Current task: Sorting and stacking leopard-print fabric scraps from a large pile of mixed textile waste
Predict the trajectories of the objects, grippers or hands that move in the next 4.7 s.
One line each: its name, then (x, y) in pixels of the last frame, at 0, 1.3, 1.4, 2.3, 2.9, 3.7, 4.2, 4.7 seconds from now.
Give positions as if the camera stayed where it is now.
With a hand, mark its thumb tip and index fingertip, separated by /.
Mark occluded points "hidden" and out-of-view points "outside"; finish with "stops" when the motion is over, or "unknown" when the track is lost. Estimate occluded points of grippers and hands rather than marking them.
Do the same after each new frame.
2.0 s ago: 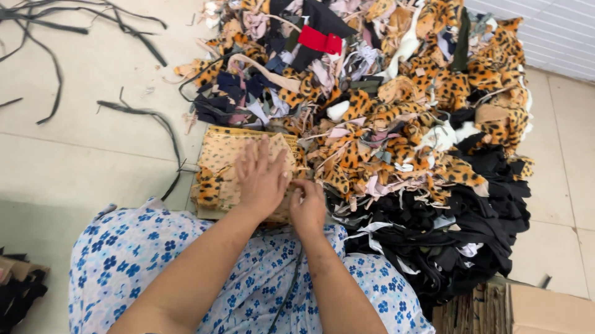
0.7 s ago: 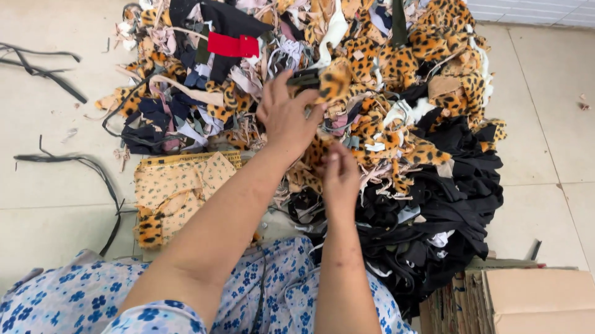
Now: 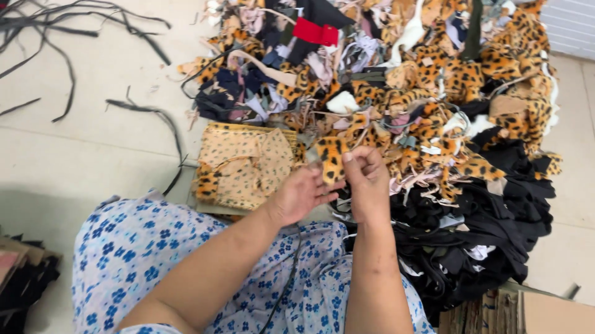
small leopard-print scrap: (332, 159) (249, 186) stops
long leopard-print strip: hidden (347, 167) (358, 170) (404, 174) (326, 167) (235, 145) (228, 135) (213, 148)
left hand: (321, 167)/(333, 166) (305, 190)/(315, 184) (324, 186)/(342, 178) (347, 191)/(351, 178) (304, 191)/(305, 183) (226, 157)/(228, 143) (215, 164)/(220, 163) (208, 171)/(202, 170)
right hand: (353, 155)/(356, 155) (351, 175)/(363, 174) (358, 183)/(370, 182) (438, 176)/(440, 175) (335, 178)/(348, 141) (248, 165)/(250, 131) (239, 127)/(243, 117) (226, 131)/(228, 123)

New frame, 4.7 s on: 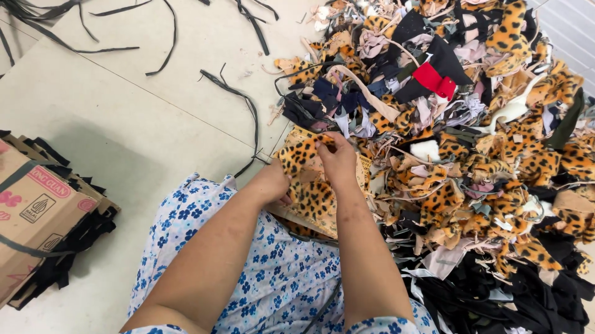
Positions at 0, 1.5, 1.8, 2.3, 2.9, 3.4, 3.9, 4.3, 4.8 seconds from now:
tapered leopard-print scrap: hidden (453, 205) (456, 201) (478, 219) (520, 273) (371, 198) (329, 152) stops
left hand: (292, 177)/(280, 171) (310, 193)/(317, 173) (409, 221)/(430, 208) (425, 212)/(433, 208) (492, 241)/(508, 273) (375, 187)/(363, 177) (307, 143)/(304, 141) (326, 159)/(335, 149) (330, 182)/(337, 160)
right hand: (319, 143)/(323, 136) (325, 187)/(333, 167) (448, 204)/(462, 208) (486, 217)/(489, 217) (544, 282)/(543, 277) (391, 226)/(392, 220) (357, 159)/(358, 155) (362, 168)/(362, 151) (330, 182)/(339, 162)

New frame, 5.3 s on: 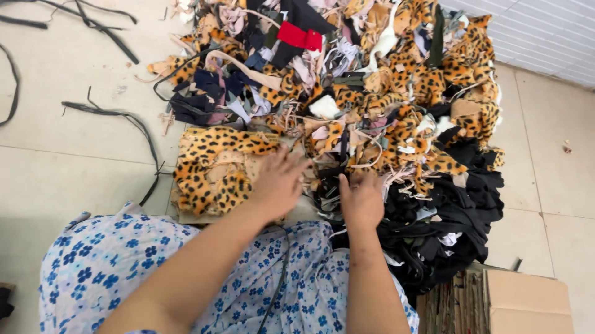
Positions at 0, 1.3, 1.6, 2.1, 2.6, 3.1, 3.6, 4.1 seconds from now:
short leopard-print scrap: hidden (366, 171) (358, 183) (270, 181) (248, 165) (243, 166) (241, 170) (239, 170)
left hand: (302, 180)/(312, 163) (357, 179)/(355, 176) (352, 212)/(340, 173) (246, 183)/(248, 173) (216, 174)/(206, 164) (221, 159)/(211, 173) (213, 166)/(204, 160) (235, 183)/(234, 160)
right hand: (338, 178)/(359, 180) (372, 175)/(382, 171) (360, 190)/(361, 178) (285, 176)/(284, 166) (268, 168)/(266, 154) (261, 173)/(261, 164) (264, 171)/(261, 164) (246, 189)/(247, 167)

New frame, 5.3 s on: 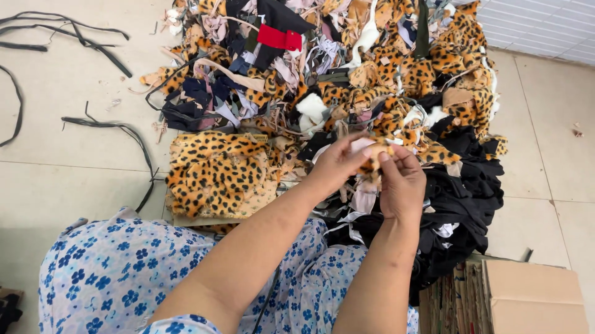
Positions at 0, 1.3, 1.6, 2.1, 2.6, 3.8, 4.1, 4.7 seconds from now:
pale-backed leopard-print scrap: (374, 156) (226, 162) (130, 144) (207, 190) (214, 200) hidden hidden hidden
folded leopard-print strip: hidden (269, 165) (217, 155) (184, 169) (203, 176) (209, 200) (220, 203) (221, 199)
left hand: (373, 153)/(367, 135) (218, 151)/(234, 159) (112, 136)/(142, 127) (200, 186)/(209, 179) (205, 195)/(215, 187) (187, 188)/(184, 196) (183, 207)/(172, 194) (217, 194)/(218, 166)
right hand: (381, 154)/(390, 145) (303, 144)/(301, 140) (250, 134)/(248, 130) (210, 148)/(204, 149) (234, 176)/(228, 168) (256, 194)/(256, 186) (261, 197)/(257, 190) (243, 177)/(238, 166)

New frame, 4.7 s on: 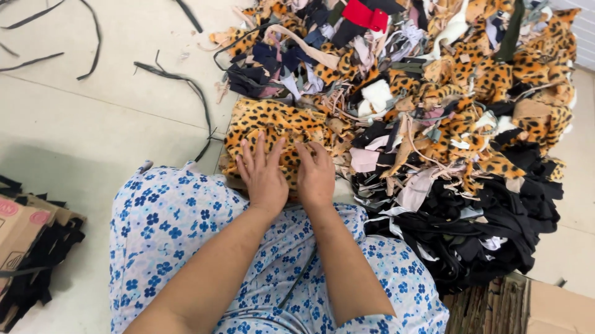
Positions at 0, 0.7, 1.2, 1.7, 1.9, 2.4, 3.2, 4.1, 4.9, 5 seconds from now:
pointed leopard-print scrap: hidden (408, 146) (408, 146) (460, 164) (502, 184) (413, 162) (274, 152) (284, 155) (283, 148) (283, 148)
left hand: (275, 166)/(282, 139) (290, 152)/(279, 135) (357, 167)/(368, 146) (457, 124)/(440, 132) (434, 153)/(454, 130) (409, 151)/(402, 166) (252, 143)/(239, 137) (267, 158)/(257, 144) (284, 149)/(276, 130) (283, 150)/(277, 131)
right hand: (303, 155)/(301, 143) (290, 162)/(295, 138) (389, 154)/(404, 156) (475, 171)/(480, 170) (520, 187)/(517, 187) (446, 157)/(422, 153) (300, 167)/(293, 164) (313, 168)/(304, 162) (281, 153)/(285, 131) (282, 155)/(286, 132)

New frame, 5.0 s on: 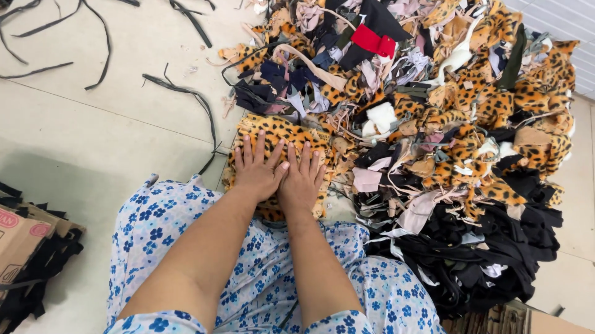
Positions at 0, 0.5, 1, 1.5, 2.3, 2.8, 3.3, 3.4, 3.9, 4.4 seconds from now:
wide leopard-print scrap: (342, 153) (342, 153) (350, 154) (349, 155) (397, 142) (291, 165) (264, 190) (267, 186) (280, 132) (282, 138)
left hand: (289, 162)/(282, 142) (305, 172)/(298, 144) (259, 129)/(224, 127) (279, 159)/(239, 130) (326, 163)/(326, 159) (288, 134)/(298, 121) (246, 172)/(244, 166) (247, 169)/(246, 164) (253, 116)/(255, 112) (253, 119)/(254, 118)
right hand: (286, 166)/(292, 144) (333, 154)/(333, 141) (334, 161)/(337, 169) (319, 166)/(322, 173) (413, 139)/(415, 141) (309, 182)/(303, 173) (279, 199)/(285, 186) (283, 197)/(288, 185) (306, 132)/(310, 127) (315, 134)/(312, 129)

